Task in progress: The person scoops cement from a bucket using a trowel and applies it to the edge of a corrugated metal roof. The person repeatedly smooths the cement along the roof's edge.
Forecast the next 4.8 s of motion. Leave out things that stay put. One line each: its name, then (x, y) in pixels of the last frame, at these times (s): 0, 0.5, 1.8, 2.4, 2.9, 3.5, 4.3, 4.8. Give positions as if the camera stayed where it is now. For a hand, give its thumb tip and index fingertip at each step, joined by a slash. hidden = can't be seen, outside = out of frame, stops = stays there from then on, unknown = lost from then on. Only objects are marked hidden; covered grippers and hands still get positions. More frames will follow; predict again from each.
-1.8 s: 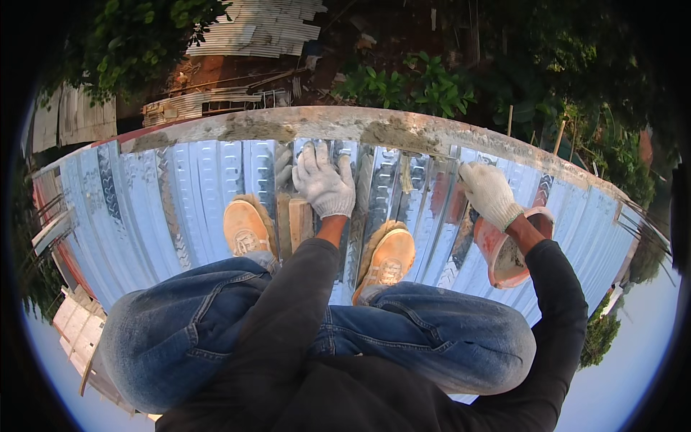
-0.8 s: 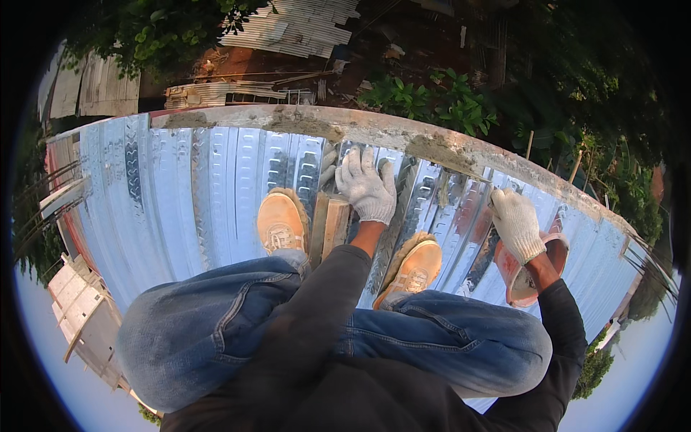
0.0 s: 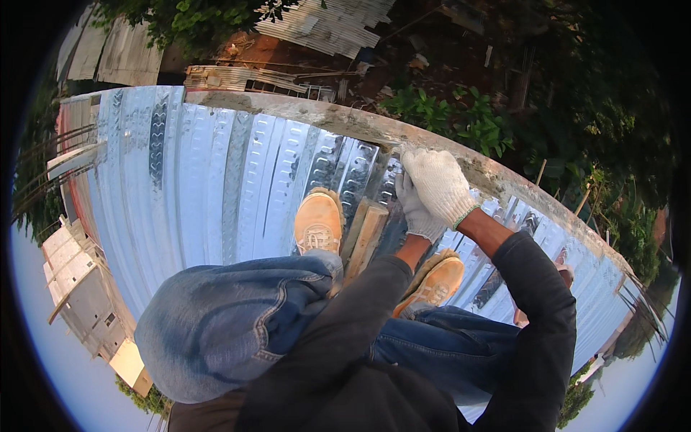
metal trowel with wooden handle: (389, 149) (431, 164) (530, 234) (617, 211) (589, 387) (560, 401) (534, 410) (601, 327)
left hand: (437, 185)/(428, 163) (449, 204)/(439, 175) (494, 190)/(491, 165) (439, 256)/(431, 231) (164, 410)/(145, 380) outside/(248, 421) outside/(330, 427) (555, 431)/(550, 420)
right hand: (415, 177)/(413, 162) (456, 203)/(457, 189) (505, 328)/(522, 310) (574, 299)/(569, 279) (566, 406)/(563, 398) outside (517, 424)/(509, 419) (588, 347)/(582, 347)

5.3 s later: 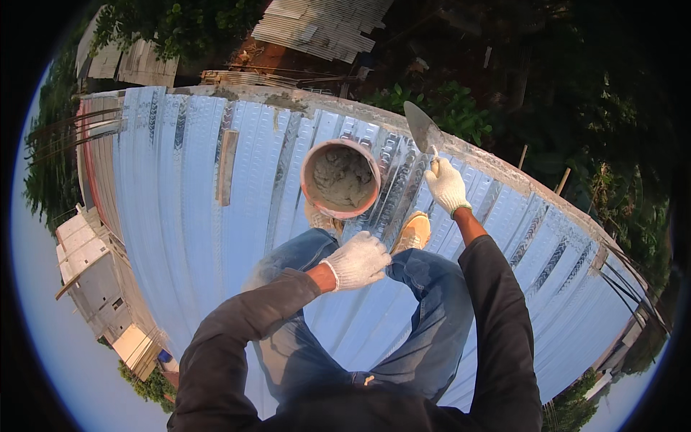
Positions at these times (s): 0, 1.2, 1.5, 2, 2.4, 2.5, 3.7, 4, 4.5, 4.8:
metal trowel with wooden handle: (424, 131) (381, 117) (365, 107) (359, 102) (377, 82) (388, 77) (364, 173) (366, 161) (358, 158) (353, 174)
orange-pink plastic cement bucket: (340, 178) (340, 178) (340, 178) (340, 178) (340, 178) (340, 178) (360, 173) (349, 171) (345, 163) (344, 156)
left hand: (381, 277)/(378, 262) (362, 230)/(369, 226) (368, 233)/(373, 228) (365, 241)/(374, 234) (350, 184)/(344, 170) (322, 154)/(310, 142) (335, 161)/(328, 160) (326, 156)/(320, 156) (334, 140)/(328, 141) (340, 130)/(336, 127)
right hand: (428, 172)/(436, 164) (404, 134)/(407, 130) (389, 129)/(391, 124) (376, 124)/(386, 121) (395, 114)/(407, 109) (402, 111)/(414, 107) (397, 187)/(395, 181) (393, 190)/(401, 183) (384, 180)/(391, 174) (371, 193)/(378, 187)

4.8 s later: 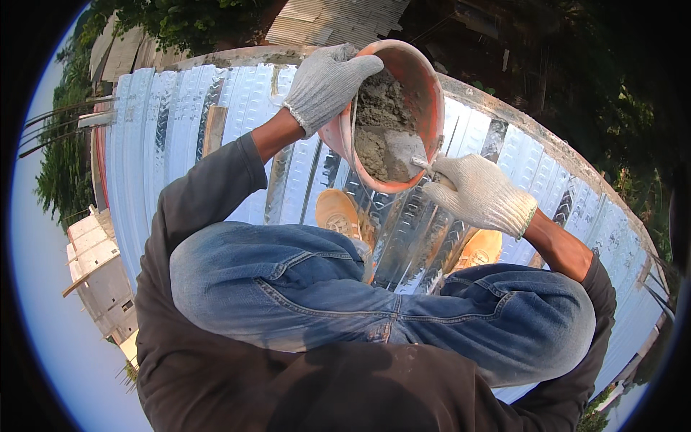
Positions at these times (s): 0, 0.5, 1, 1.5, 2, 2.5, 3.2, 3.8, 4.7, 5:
metal trowel with wooden handle: (397, 152) (393, 151) (373, 146) (450, 54) (429, 80) (430, 81) (438, 65) (446, 76) (397, 110) (391, 146)
orange-pink plastic cement bucket: (385, 116) (346, 118) (320, 128) (311, 146) (303, 161) (302, 161) (304, 157) (304, 154) (361, 116) (374, 111)
left hand: (379, 68)/(368, 73) (320, 83)/(325, 86) (273, 118)/(279, 127) (251, 132)/(263, 139) (245, 137)/(260, 148) (246, 138)/(259, 149) (247, 135)/(262, 146) (249, 135)/(261, 143) (291, 99)/(294, 113) (318, 82)/(318, 100)
right hand: (431, 185)/(439, 177) (434, 185)/(455, 190) (427, 165)/(446, 176) (484, 88)/(493, 102) (468, 113)/(469, 99) (467, 113)/(471, 104) (482, 93)/(482, 87) (497, 104)/(494, 99) (465, 138)/(466, 123) (439, 170)/(444, 157)

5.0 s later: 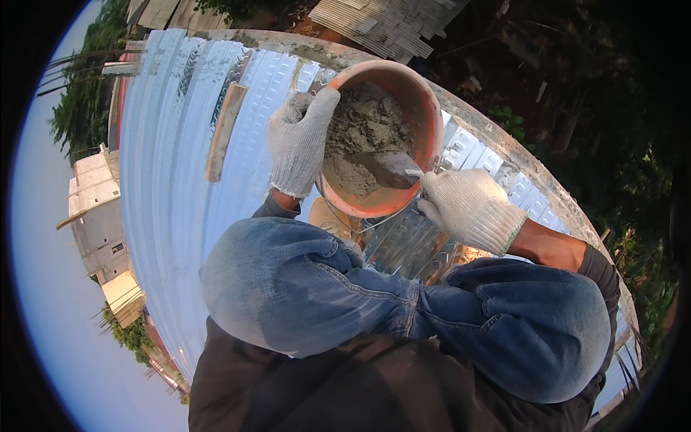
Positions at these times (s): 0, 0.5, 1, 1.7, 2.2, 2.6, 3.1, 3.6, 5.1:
metal trowel with wooden handle: (391, 168) (398, 169) (511, 70) (441, 100) (448, 110) (447, 108) (480, 92) (388, 140) (476, 82)
orange-pink plastic cement bucket: (376, 138) (353, 131) (310, 142) (304, 149) (308, 147) (311, 145) (318, 138) (375, 131) (306, 148)
left hand: (328, 94)/(326, 111) (285, 93)/(291, 97) (262, 122)/(270, 128) (259, 125)/(266, 130) (260, 124)/(269, 133) (262, 123)/(271, 133) (262, 117)/(270, 124) (335, 87)/(329, 98) (258, 132)/(268, 138)
right hand: (432, 204)/(441, 191) (449, 208)/(453, 203) (513, 125)/(522, 124) (474, 139)/(476, 129) (489, 146)/(487, 137) (486, 143)/(485, 127) (519, 153)/(521, 142) (442, 170)/(439, 155) (497, 145)/(504, 135)

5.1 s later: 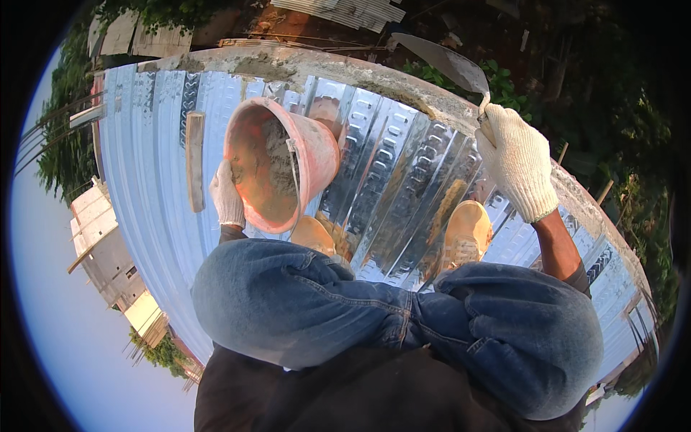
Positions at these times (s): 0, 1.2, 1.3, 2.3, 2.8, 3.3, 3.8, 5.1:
metal trowel with wooden handle: (449, 65) (442, 123) (447, 124) (446, 115) (375, 143) (359, 197) (351, 190) (421, 118)
orange-pink plastic cement bucket: (278, 164) (277, 165) (278, 164) (278, 158) (328, 159) (335, 162) (288, 150) (276, 174)
left hand: (225, 161)/(237, 163) (224, 164)/(237, 166) (225, 162)/(238, 164) (223, 159)/(234, 159) (260, 134)/(261, 142) (276, 126)/(277, 137) (219, 147)/(227, 152) (224, 165)/(239, 168)
right hand: (481, 138)/(489, 125) (478, 168)/(477, 155) (480, 165)/(479, 153) (476, 184)/(486, 169) (446, 197)/(442, 174) (408, 236)/(417, 220) (406, 238)/(416, 221) (443, 162)/(440, 144)

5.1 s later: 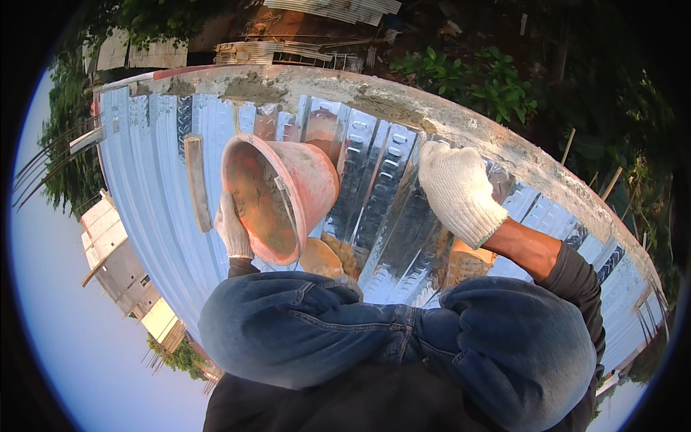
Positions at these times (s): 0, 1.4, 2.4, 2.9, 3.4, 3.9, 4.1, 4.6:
metal trowel with wooden handle: (419, 134) (436, 132) (429, 132) (480, 151) (434, 139) (342, 179) (334, 208) (332, 133)
orange-pink plastic cement bucket: (276, 197) (268, 205) (265, 214) (276, 206) (280, 192) (322, 195) (333, 197) (327, 183)
left hand: (223, 194)/(239, 194) (219, 200)/(235, 199) (218, 207)/(232, 205) (224, 202)/(238, 202) (209, 203)/(221, 204) (252, 182)/(255, 198) (274, 177)/(272, 187) (277, 158)/(272, 168)
right hand: (444, 180)/(441, 161) (485, 170)/(473, 142) (486, 170)/(476, 150) (535, 206)/(522, 170) (520, 221)/(520, 195) (406, 216)/(410, 197) (389, 243)/(394, 225) (393, 164)/(384, 147)

